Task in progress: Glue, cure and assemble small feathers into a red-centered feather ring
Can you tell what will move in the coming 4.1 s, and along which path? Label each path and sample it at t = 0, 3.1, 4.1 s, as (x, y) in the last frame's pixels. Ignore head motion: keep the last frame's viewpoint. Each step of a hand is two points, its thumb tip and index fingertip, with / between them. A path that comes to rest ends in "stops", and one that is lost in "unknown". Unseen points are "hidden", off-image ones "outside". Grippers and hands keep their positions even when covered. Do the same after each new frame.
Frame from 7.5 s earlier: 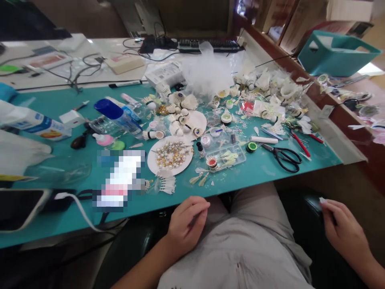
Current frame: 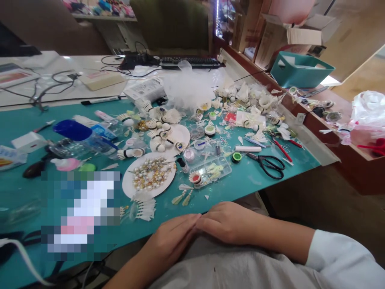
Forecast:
left hand: (191, 233)/(202, 219) (185, 220)/(194, 217) (189, 216)/(196, 216)
right hand: (201, 230)/(198, 228) (267, 138)/(266, 141) (273, 139)/(271, 137)

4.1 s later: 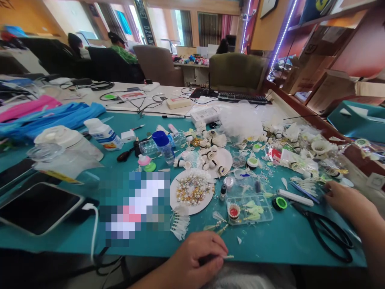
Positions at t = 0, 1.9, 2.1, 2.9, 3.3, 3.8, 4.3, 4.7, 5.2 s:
right hand: (327, 194)/(324, 191) (369, 174)/(371, 179) (374, 173)/(370, 175) (311, 196)/(307, 194) (315, 178)/(315, 178) (330, 169)/(332, 175) (337, 171)/(337, 171) (328, 175)/(322, 171) (320, 176)/(315, 174)

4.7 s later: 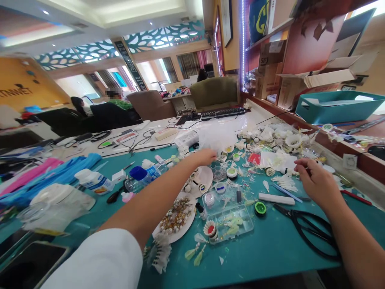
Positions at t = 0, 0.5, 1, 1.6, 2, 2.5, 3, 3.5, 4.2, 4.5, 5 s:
small white trimmed feather: hidden hidden hidden hidden hidden hidden hidden hidden (235, 173) (265, 195) (255, 192)
left hand: (218, 163)/(218, 158) (215, 160)/(215, 155) (215, 157)/(215, 153) (214, 160)/(214, 156) (214, 162)/(214, 157) (215, 158)/(215, 154) (211, 154)/(210, 150) (208, 141)/(208, 139) (238, 175)/(235, 175) (270, 203)/(257, 203) (270, 201)/(257, 204)
right hand: (298, 167)/(295, 164) (292, 170)/(289, 168) (294, 170)/(290, 169) (291, 171)/(288, 170) (289, 172)/(286, 172) (290, 172)/(286, 172) (289, 173)/(285, 174) (288, 174)/(284, 175) (285, 177)/(278, 170) (256, 217)/(252, 189) (260, 204)/(261, 202)

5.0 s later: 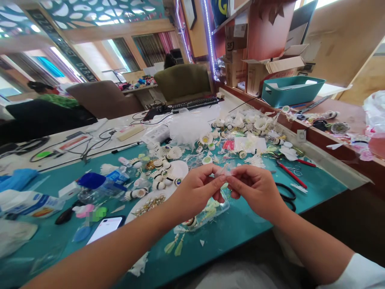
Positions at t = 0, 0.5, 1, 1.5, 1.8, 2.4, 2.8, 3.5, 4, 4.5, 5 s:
small white trimmed feather: (221, 173) (197, 178) (203, 198) (193, 213) (172, 236) (171, 246) (225, 223) (215, 208) stops
thin gold wire: hidden hidden hidden hidden hidden hidden (189, 269) (204, 256) (212, 248) (207, 237) (192, 229)
left hand: (233, 178)/(225, 184) (205, 182)/(206, 190) (213, 206)/(212, 218) (202, 220)/(204, 237) (181, 239)/(192, 262) (182, 252)/(193, 270) (192, 254)/(187, 280) (200, 256)/(216, 270) (204, 256)/(214, 277) (196, 240)/(208, 241) (181, 239)/(193, 233)
right hand: (224, 182)/(228, 181) (233, 160)/(237, 163) (209, 203)/(201, 195) (211, 199)/(215, 206) (226, 165)/(222, 157) (188, 231)/(192, 239) (229, 213)/(238, 222) (224, 230)/(229, 230) (215, 246)/(221, 256) (213, 237)/(219, 247) (276, 181)/(274, 174)

